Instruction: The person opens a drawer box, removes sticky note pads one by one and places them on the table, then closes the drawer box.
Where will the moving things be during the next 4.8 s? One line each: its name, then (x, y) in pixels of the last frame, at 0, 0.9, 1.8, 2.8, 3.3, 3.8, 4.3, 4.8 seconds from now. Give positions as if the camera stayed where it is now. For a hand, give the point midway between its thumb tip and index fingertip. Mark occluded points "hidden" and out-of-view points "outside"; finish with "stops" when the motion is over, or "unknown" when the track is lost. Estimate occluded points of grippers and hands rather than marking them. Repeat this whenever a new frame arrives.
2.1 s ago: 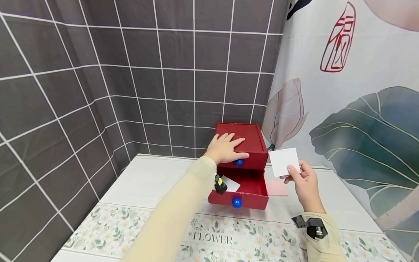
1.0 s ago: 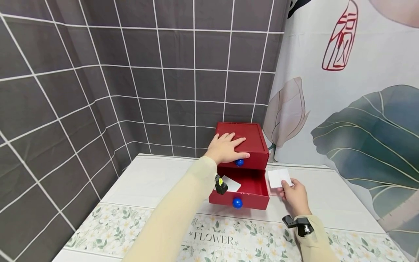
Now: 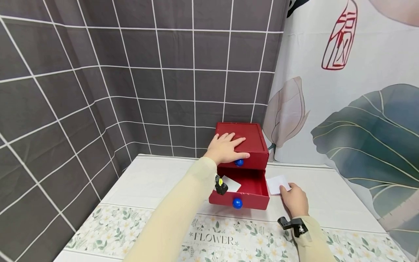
right hand: (290, 188) (289, 190) (287, 170) (230, 187) (227, 190) (231, 188) (238, 189) (238, 188)

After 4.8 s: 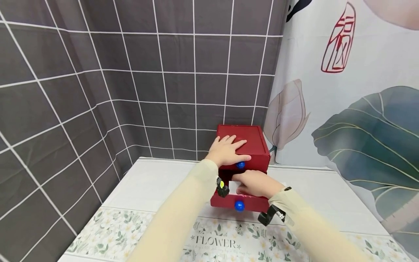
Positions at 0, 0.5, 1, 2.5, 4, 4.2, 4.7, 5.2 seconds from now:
white sticky note pad with green edge: (236, 188) (242, 185) (250, 177) (285, 174) (279, 189) stops
right hand: (239, 190) (243, 183) (257, 173) (295, 173) (292, 189) (293, 181) (280, 187) (268, 196)

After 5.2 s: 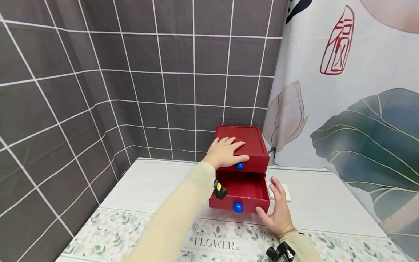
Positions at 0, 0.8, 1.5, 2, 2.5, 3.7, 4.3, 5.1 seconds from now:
red drawer with blue knob: (239, 199) (240, 197) (240, 197) (241, 197) (240, 192) (240, 181) stops
right hand: (267, 198) (250, 205) (247, 206) (248, 205) (247, 201) (248, 191) (248, 191) (239, 192)

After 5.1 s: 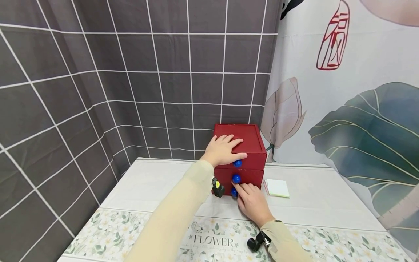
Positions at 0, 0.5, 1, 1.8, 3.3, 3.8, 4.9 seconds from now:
red drawer with blue knob: (235, 190) (235, 190) (236, 190) (237, 191) (236, 196) (236, 198) (237, 203)
right hand: (238, 190) (235, 190) (233, 195) (233, 197) (233, 206) (233, 208) (234, 215)

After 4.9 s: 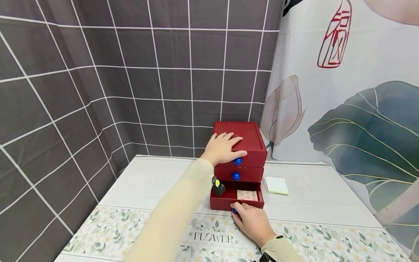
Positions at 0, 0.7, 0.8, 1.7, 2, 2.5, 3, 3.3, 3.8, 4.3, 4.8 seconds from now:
peach patterned sticky note pad: (247, 195) (247, 195) (247, 195) (242, 197) (242, 197) (242, 197) (244, 197) (244, 197) (245, 193) (250, 189) (257, 187)
right hand: (234, 212) (233, 213) (233, 210) (245, 196) (246, 197) (246, 197) (247, 197) (246, 198) (250, 193) (256, 189) (263, 182)

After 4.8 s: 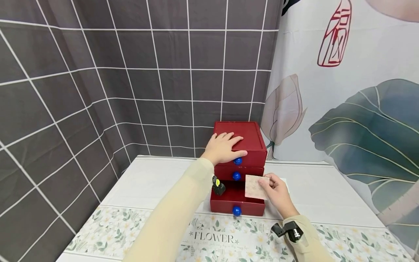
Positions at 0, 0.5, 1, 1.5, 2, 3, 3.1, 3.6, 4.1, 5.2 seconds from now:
peach patterned sticky note pad: (257, 187) (269, 184) (280, 182) (282, 181) (279, 183) stops
right hand: (263, 182) (278, 178) (291, 177) (293, 180) (291, 181) (291, 180) (288, 179) (268, 188) (241, 209) (235, 211)

